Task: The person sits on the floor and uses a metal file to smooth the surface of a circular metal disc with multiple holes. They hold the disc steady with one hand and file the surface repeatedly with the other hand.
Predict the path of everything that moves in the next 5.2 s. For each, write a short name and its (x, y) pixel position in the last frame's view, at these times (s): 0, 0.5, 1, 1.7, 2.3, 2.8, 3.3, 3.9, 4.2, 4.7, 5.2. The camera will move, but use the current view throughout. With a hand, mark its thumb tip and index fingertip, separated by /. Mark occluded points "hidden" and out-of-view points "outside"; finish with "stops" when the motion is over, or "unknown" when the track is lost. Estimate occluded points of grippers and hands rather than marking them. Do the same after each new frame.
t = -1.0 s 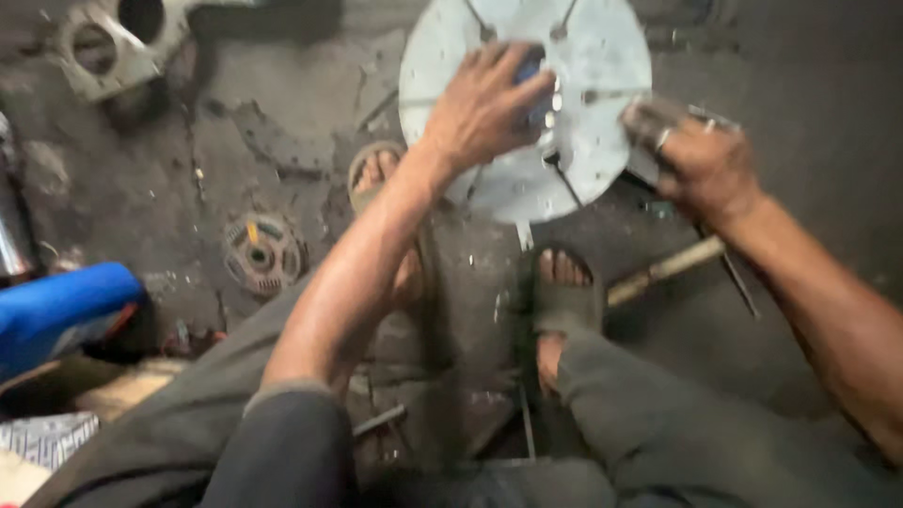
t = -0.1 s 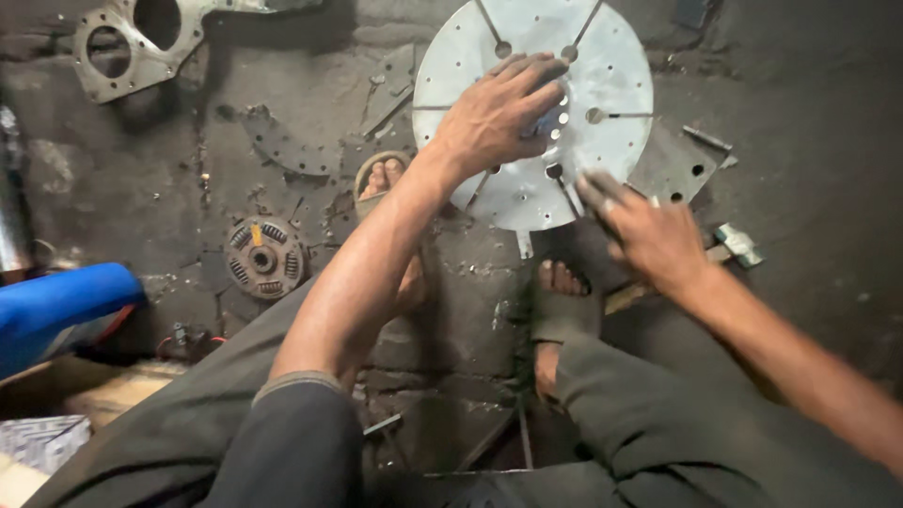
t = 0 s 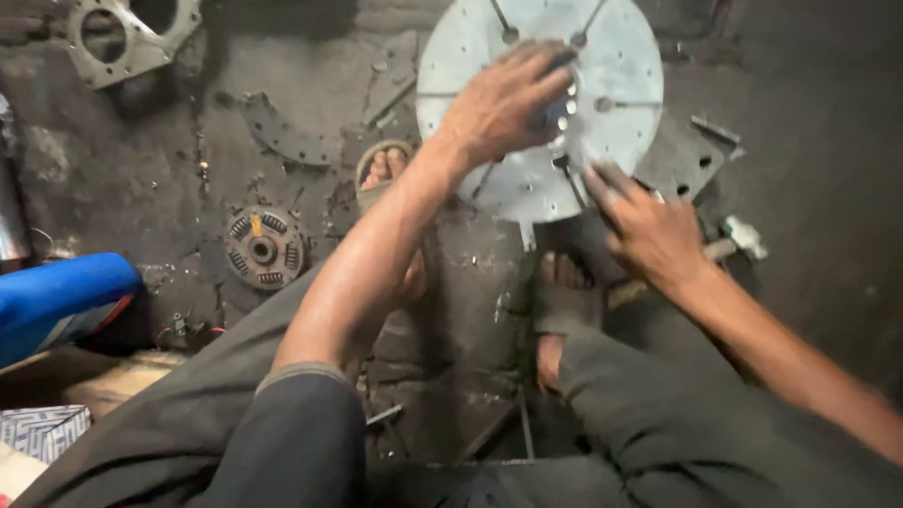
small grey abrasive file: (598, 188) (568, 148) (587, 203) (587, 168) (593, 102) (588, 160) (603, 156) (610, 181) (622, 165) (637, 146) (632, 159)
right hand: (609, 231)/(585, 169) (586, 205)/(566, 160) (596, 224)/(570, 168) (560, 192)/(585, 138) (552, 141)/(591, 88) (550, 179)/(585, 123) (562, 180)/(597, 123) (566, 192)/(616, 136) (576, 194)/(630, 147) (569, 183)/(630, 143) (576, 177)/(637, 125)

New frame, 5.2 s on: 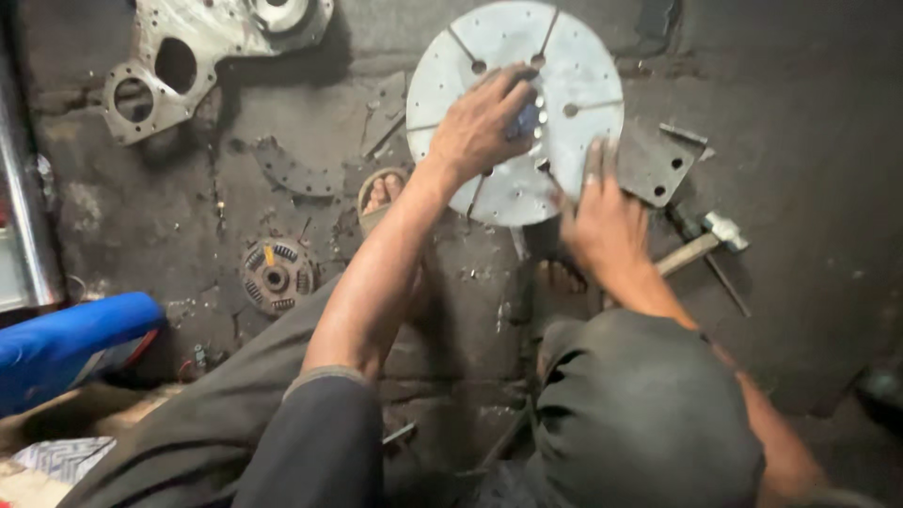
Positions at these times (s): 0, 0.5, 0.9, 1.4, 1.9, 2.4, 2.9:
small grey abrasive file: (602, 154) (611, 96) (600, 133) (590, 156) (577, 119) (580, 159) (576, 244)
left hand: (527, 133)/(530, 89) (527, 125)/(533, 82) (528, 125)/(530, 69) (523, 119)/(529, 75) (528, 125)/(529, 78) (528, 128)/(527, 80) (540, 215)/(536, 181)
right hand: (553, 175)/(603, 123) (562, 171)/(609, 117) (557, 176)/(602, 117) (552, 186)/(583, 131) (555, 177)/(579, 127) (570, 193)/(575, 141) (560, 261)/(562, 208)

